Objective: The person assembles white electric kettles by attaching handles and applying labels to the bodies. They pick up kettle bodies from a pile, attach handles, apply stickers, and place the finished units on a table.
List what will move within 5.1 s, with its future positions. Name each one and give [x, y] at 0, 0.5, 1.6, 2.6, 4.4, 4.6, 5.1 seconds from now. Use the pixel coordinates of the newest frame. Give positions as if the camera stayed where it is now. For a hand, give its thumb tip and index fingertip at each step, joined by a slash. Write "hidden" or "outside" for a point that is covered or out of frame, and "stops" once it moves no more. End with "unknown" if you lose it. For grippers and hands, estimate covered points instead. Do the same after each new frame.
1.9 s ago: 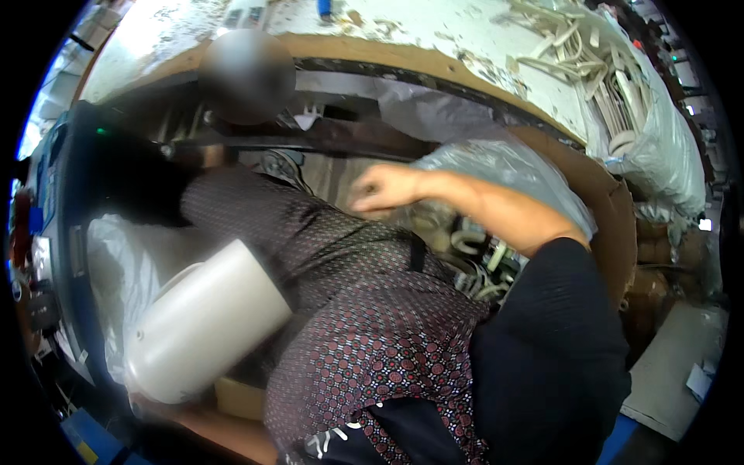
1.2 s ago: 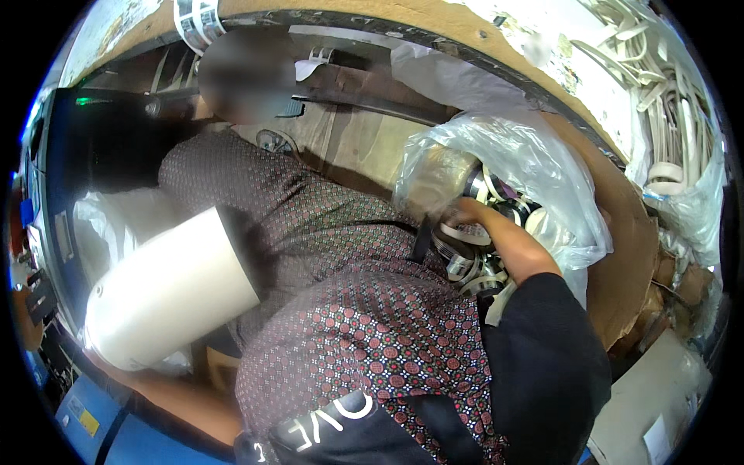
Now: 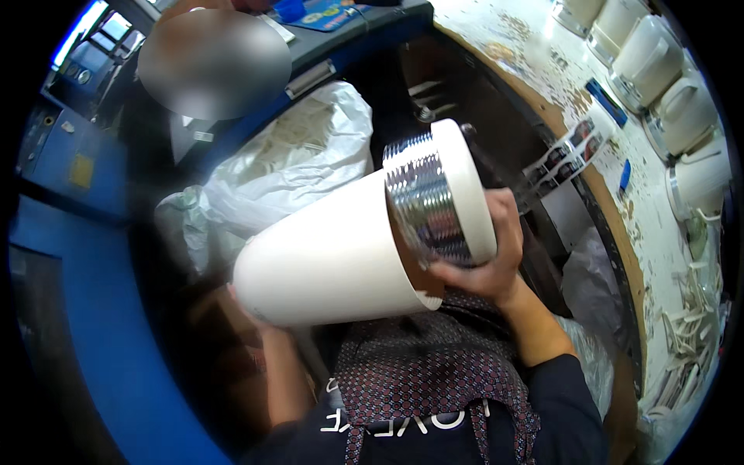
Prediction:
white kettle body: [331, 258] [325, 274] [327, 247] [342, 229] [410, 260] [398, 261] [402, 274]
round kettle base with chrome band: [442, 195] [455, 236] [457, 214] [452, 191] hidden hidden hidden
white U-shaped handle: hidden hidden hidden hidden hidden [664, 317] [712, 227]
left hand: [230, 286]/[250, 256] [187, 339]/[192, 281] [191, 294]/[205, 242] [205, 271]/[225, 239] [395, 261]/[368, 243] [385, 257]/[358, 241] [388, 278]/[358, 266]
right hand: [428, 268]/[471, 193] [450, 199]/[432, 209] [459, 197]/[446, 194] [454, 182]/[454, 170] [662, 325]/[666, 328] [654, 334]/[657, 327] [681, 239]/[693, 240]

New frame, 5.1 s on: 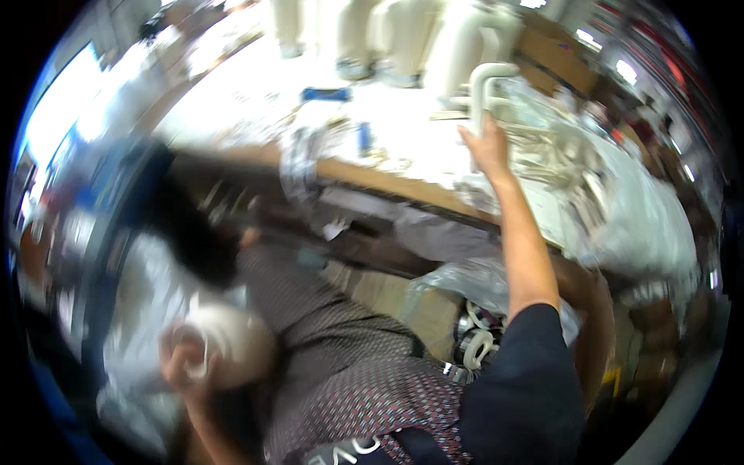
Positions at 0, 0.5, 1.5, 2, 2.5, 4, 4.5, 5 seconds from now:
white kettle body: [227, 345] [187, 357] [135, 387] [147, 419] [151, 400] [180, 151] [283, 49] [275, 37]
round kettle base with chrome band: hidden hidden hidden hidden hidden [231, 310] [301, 75] [309, 70]
white U-shaped handle: [482, 87] [174, 249] [160, 286] [173, 293] [212, 260] [165, 181] [243, 76] [299, 28]
left hand: [216, 353]/[197, 357] [231, 384]/[204, 383] [197, 345]/[183, 310] [211, 354]/[200, 328] [259, 369]/[229, 339] [222, 336]/[212, 311] [243, 325]/[243, 318] [251, 329]/[247, 319]
right hand: [459, 128]/[473, 116] [220, 295]/[230, 290] [203, 289]/[200, 291] [230, 357]/[225, 339] [288, 355]/[262, 337] [282, 114]/[284, 143] [285, 42]/[301, 45] [307, 109]/[313, 91]

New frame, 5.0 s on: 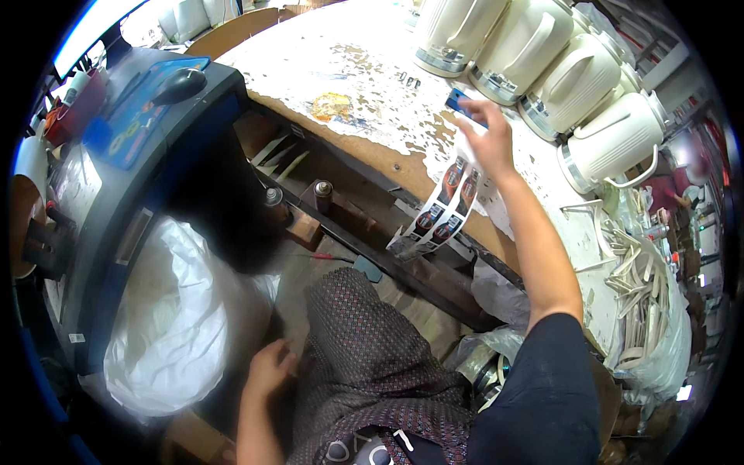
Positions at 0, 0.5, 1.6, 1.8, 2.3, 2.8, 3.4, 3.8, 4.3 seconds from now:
strip of labels: [444, 207] [438, 205] [431, 194] [433, 194] [418, 223] stops
dark sticker with orange circle: hidden hidden hidden [457, 149] [449, 172] [309, 383] [281, 370] [284, 380] [279, 350]
left hand: [292, 356]/[287, 341] [292, 349]/[285, 333] [289, 355]/[283, 339] [291, 354]/[284, 338] [296, 354]/[288, 338] [310, 396]/[302, 388] [258, 416]/[240, 410] outside unknown
right hand: [450, 123]/[464, 101] [445, 165]/[454, 151] [444, 153]/[456, 152] [450, 153]/[459, 148] [442, 174]/[450, 177] [320, 372]/[316, 364] [292, 363]/[295, 362] [300, 369]/[293, 367] [297, 382]/[272, 339]

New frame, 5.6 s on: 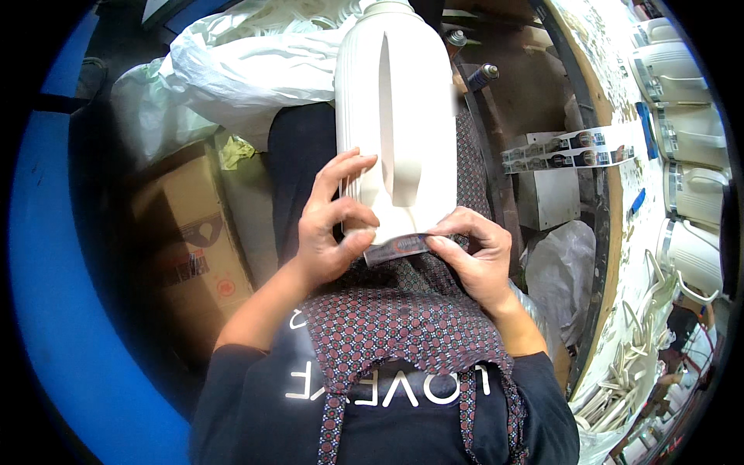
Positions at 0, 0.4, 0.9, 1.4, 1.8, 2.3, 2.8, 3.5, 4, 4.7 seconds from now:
dark sticker with orange circle: [399, 249] [407, 229] [406, 227] [403, 227] [402, 226] [406, 227] [406, 226] [404, 224] stops
white kettle body: [395, 122] [395, 128] [396, 131] [395, 132] [395, 134] [397, 135] stops
left hand: [380, 234]/[370, 224] [379, 223]/[362, 231] [380, 221]/[362, 224] [372, 217]/[362, 223] [372, 214]/[359, 224] [379, 218]/[362, 222] [379, 218]/[359, 224] [397, 229]/[364, 220] [375, 207]/[364, 189] [370, 207]/[370, 163]
right hand: [429, 242]/[432, 234] [429, 230]/[434, 227] [428, 229]/[435, 229] [426, 229]/[433, 229] [425, 226]/[432, 226] [426, 231]/[433, 230] [427, 227]/[435, 228] [418, 224]/[434, 223] [443, 205]/[462, 188] [444, 208]/[459, 159]

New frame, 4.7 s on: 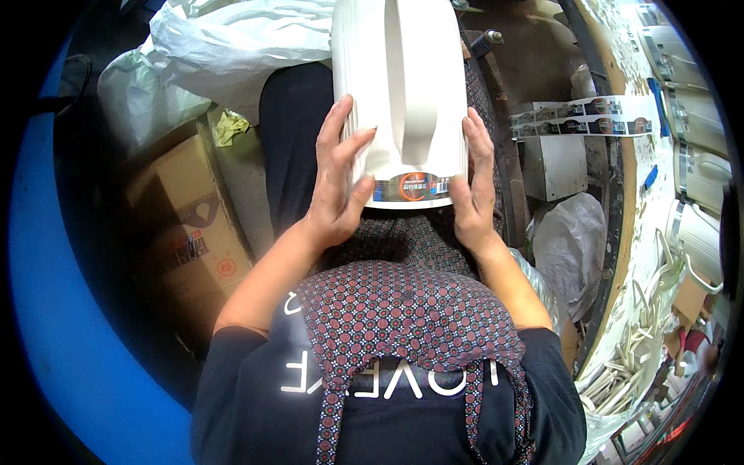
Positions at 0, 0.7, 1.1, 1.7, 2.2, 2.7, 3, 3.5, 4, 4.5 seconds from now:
white kettle body: [400, 99] [407, 80] [363, 150] [421, 204] [396, 157] [397, 192] [445, 296] [432, 182] [376, 100] [379, 100]
left hand: [371, 174]/[369, 125] [351, 146]/[314, 86] [184, 29]/outside [391, 99]/outside [397, 86]/outside [382, 107]/outside unknown
right hand: [452, 174]/[467, 121] [358, 121]/[408, 50] [432, 231]/[460, 163] [299, 165]/[297, 80] [308, 76]/[348, 59] [294, 139]/[347, 104] [374, 274]/[425, 148] [448, 180]/[479, 122] unknown

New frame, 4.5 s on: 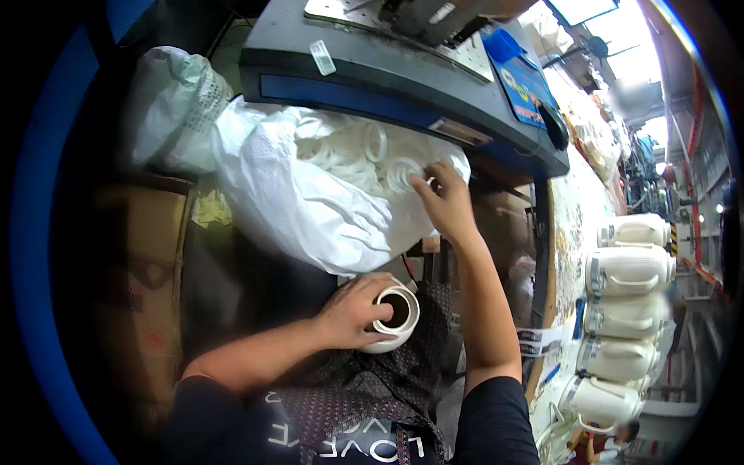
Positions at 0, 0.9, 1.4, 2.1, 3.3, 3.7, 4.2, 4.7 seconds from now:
white kettle body: [386, 314] [425, 371] [413, 375] [421, 376] [662, 97] outside outside outside
translucent sealing ring: [423, 181] [503, 358] hidden hidden hidden hidden hidden hidden
white kettle body: hidden hidden hidden hidden outside outside [179, 115] [399, 391]
left hand: [388, 335]/[383, 318] [429, 417]/[466, 390] [440, 419]/[493, 396] [430, 419]/[442, 409] outside outside [190, 226]/[196, 204] [209, 203]/[222, 182]
right hand: [413, 179]/[420, 178] [502, 367]/[504, 334] [437, 413]/[440, 408] [443, 429]/[441, 429] [615, 139]/[618, 125] outside [520, 5]/outside [446, 401]/[474, 405]

